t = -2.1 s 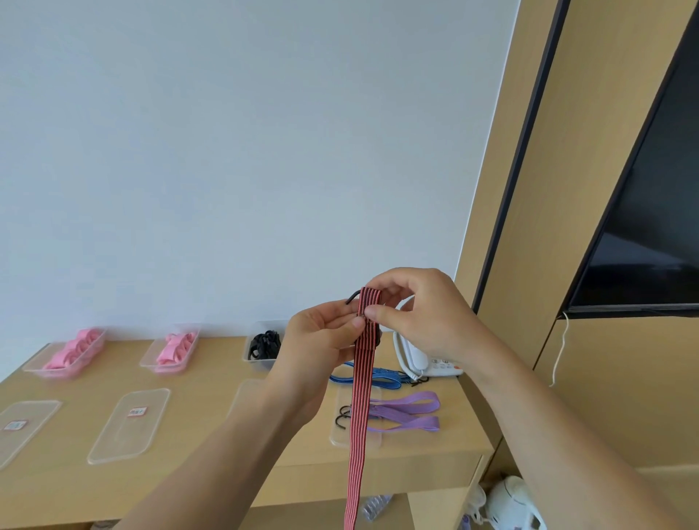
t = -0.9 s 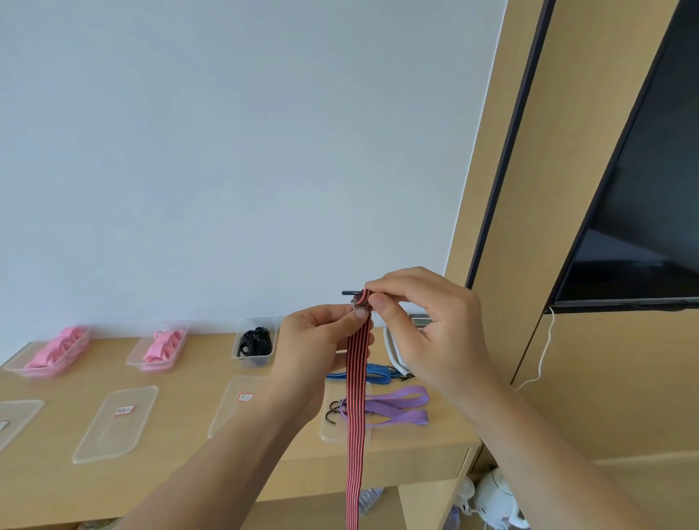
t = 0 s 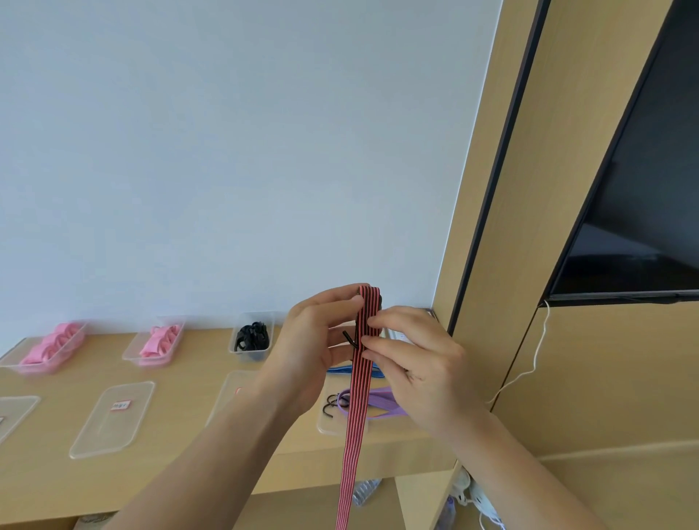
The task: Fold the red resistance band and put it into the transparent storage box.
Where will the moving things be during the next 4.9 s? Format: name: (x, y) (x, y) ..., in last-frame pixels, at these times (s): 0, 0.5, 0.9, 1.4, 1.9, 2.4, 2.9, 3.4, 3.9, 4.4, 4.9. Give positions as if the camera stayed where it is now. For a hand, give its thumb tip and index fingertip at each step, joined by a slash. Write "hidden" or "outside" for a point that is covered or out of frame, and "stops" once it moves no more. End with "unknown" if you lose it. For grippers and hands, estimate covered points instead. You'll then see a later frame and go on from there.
red striped resistance band with hooks: (363, 355) (365, 353) (372, 344) (368, 337) (362, 350) (362, 347) stops
left hand: (359, 305)/(377, 298) (365, 319)/(370, 308) (382, 342)/(373, 320) (366, 328)/(374, 321) (362, 317)/(368, 311) (364, 311)/(372, 314) (340, 307)/(368, 297) (356, 308)/(372, 303) (357, 308)/(376, 292) (355, 311)/(382, 295) (354, 304)/(372, 284)
right hand: (374, 337)/(370, 330) (372, 312)/(364, 297) (381, 292)/(375, 282) (381, 281)/(369, 264) (383, 296)/(372, 280) (387, 295)/(378, 281) (381, 326)/(375, 314) (377, 326)/(379, 305) (377, 317)/(373, 280) (373, 320)/(367, 285) (367, 319)/(370, 282)

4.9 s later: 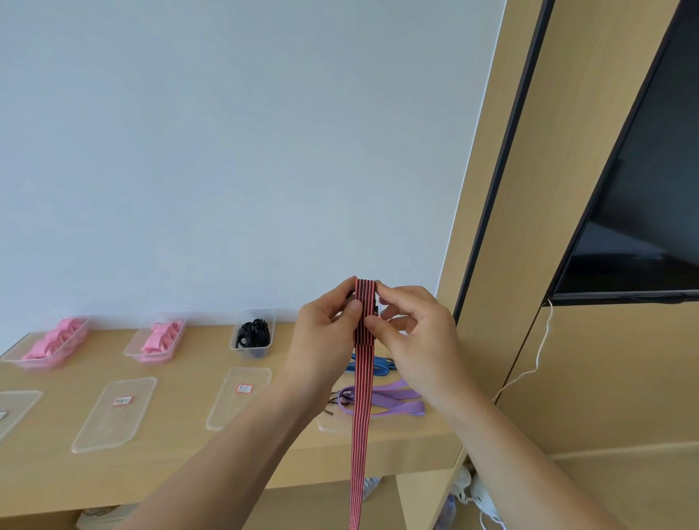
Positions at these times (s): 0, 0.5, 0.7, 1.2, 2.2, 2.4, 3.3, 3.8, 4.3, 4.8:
red striped resistance band with hooks: (365, 341) (369, 334) (370, 322) (361, 332) (368, 343) (367, 344) (366, 332) (370, 319) (372, 320) (370, 326)
left hand: (354, 302)/(372, 282) (373, 309)/(374, 294) (366, 328)/(372, 316) (360, 306)/(368, 312) (365, 301)/(374, 304) (363, 302)/(373, 302) (362, 288)/(376, 316) (367, 323)/(373, 302) (367, 312)/(377, 317) (369, 305)/(379, 314)
right hand: (367, 317)/(370, 280) (376, 290)/(369, 275) (378, 280)/(371, 264) (385, 278)/(374, 266) (377, 338)/(371, 330) (377, 336)/(370, 329) (376, 300)/(365, 268) (379, 292)/(372, 255) (389, 292)/(384, 256) (400, 288)/(392, 279)

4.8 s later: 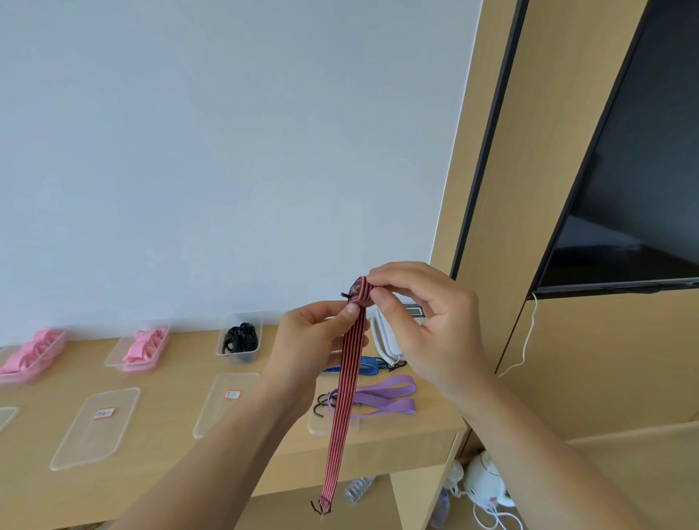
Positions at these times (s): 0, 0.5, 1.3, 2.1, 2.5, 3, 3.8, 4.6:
red striped resistance band with hooks: (354, 328) (360, 328) (359, 343) (361, 322) (356, 322) (355, 326) (350, 345) (351, 346)
left hand: (353, 306)/(363, 314) (342, 283)/(369, 295) (351, 309)/(366, 301) (359, 324)/(364, 315) (350, 319)/(360, 320) (351, 318)/(364, 330) (344, 298)/(360, 311) (351, 308)/(356, 300)
right hand: (383, 288)/(374, 280) (378, 322)/(373, 300) (371, 320)/(364, 298) (370, 303)/(359, 263) (372, 299)/(359, 261) (374, 297)/(372, 272) (366, 344)/(363, 331) (358, 336)/(351, 290)

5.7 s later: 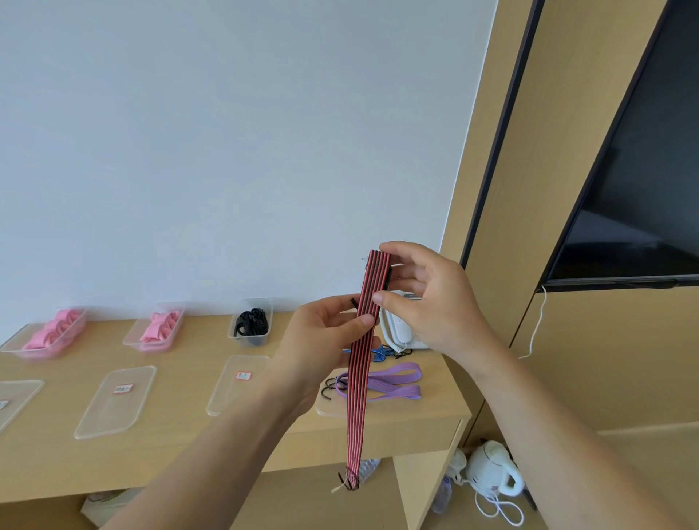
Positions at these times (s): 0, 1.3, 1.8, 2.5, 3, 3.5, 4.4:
red striped resistance band with hooks: (369, 311) (369, 317) (365, 330) (365, 328) (375, 306) (376, 302) (371, 308)
left hand: (369, 319)/(375, 305) (348, 297)/(376, 301) (363, 293)/(378, 310) (369, 307)/(371, 300) (375, 311)/(377, 298) (369, 308)/(376, 298) (364, 308)/(379, 308)
right hand: (375, 296)/(379, 249) (380, 316)/(377, 291) (372, 345)/(370, 324) (363, 334)/(365, 266) (374, 305)/(377, 247) (388, 284)/(378, 245) (391, 288)/(384, 267)

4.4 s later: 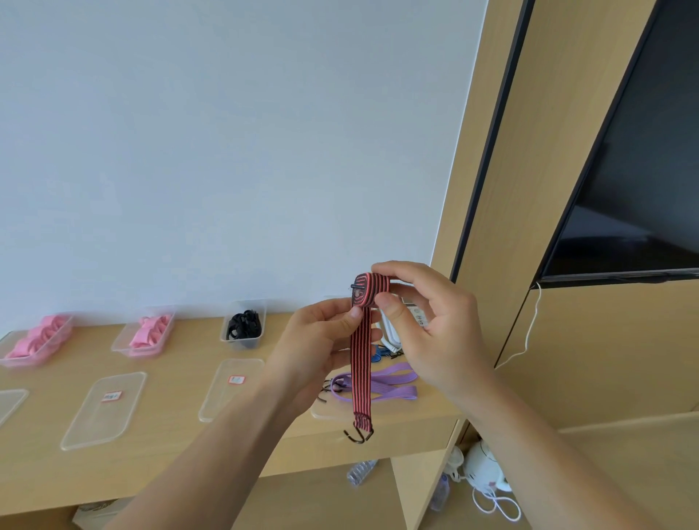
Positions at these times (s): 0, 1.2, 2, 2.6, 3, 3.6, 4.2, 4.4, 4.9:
red striped resistance band with hooks: (364, 311) (362, 329) (364, 319) (356, 312) (352, 325) (346, 326) (356, 355) (371, 353) (351, 339)
left hand: (357, 311)/(372, 310) (358, 297)/(364, 286) (350, 304)/(375, 344) (341, 287)/(371, 311) (346, 284)/(363, 303) (354, 311)/(350, 295) (353, 331)/(356, 334) (370, 332)/(372, 337) (354, 321)/(356, 324)
right hand: (385, 291)/(377, 270) (360, 318)/(361, 259) (365, 304)/(369, 252) (372, 304)/(376, 280) (368, 332)/(374, 321) (365, 357)/(368, 341) (363, 384)/(355, 376) (373, 373)/(366, 355) (359, 329)/(353, 330)

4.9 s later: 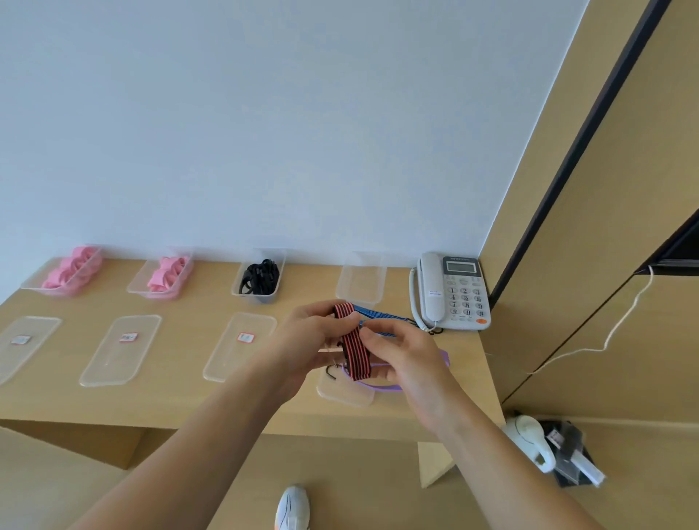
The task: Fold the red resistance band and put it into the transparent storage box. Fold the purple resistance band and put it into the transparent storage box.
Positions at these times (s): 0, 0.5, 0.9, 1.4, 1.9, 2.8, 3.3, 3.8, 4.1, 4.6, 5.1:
red striped resistance band with hooks: (353, 341) (341, 291) (361, 278) (350, 275) stops
purple resistance band with hooks: (393, 374) (393, 374) (393, 374) (393, 374) (393, 374) (393, 374) (393, 374) (393, 374) (393, 374) (393, 374) (379, 371)
left hand: (359, 318)/(364, 319) (336, 263)/(341, 267) (344, 266)/(340, 268) (339, 277)/(338, 277) (339, 277)/(338, 278) (340, 282)/(338, 276) (341, 277)/(337, 275) (341, 277)/(337, 273) (330, 284)/(328, 277) (365, 364)/(352, 349) (345, 383)/(338, 342)
right hand: (364, 330)/(359, 326) (341, 282)/(341, 278) (357, 268)/(360, 269) (351, 268)/(345, 268) (352, 269)/(348, 276) (347, 269)/(351, 270) (344, 270)/(349, 275) (351, 268)/(357, 270) (376, 280)/(378, 274) (395, 405)/(408, 355) (413, 391)/(412, 375)

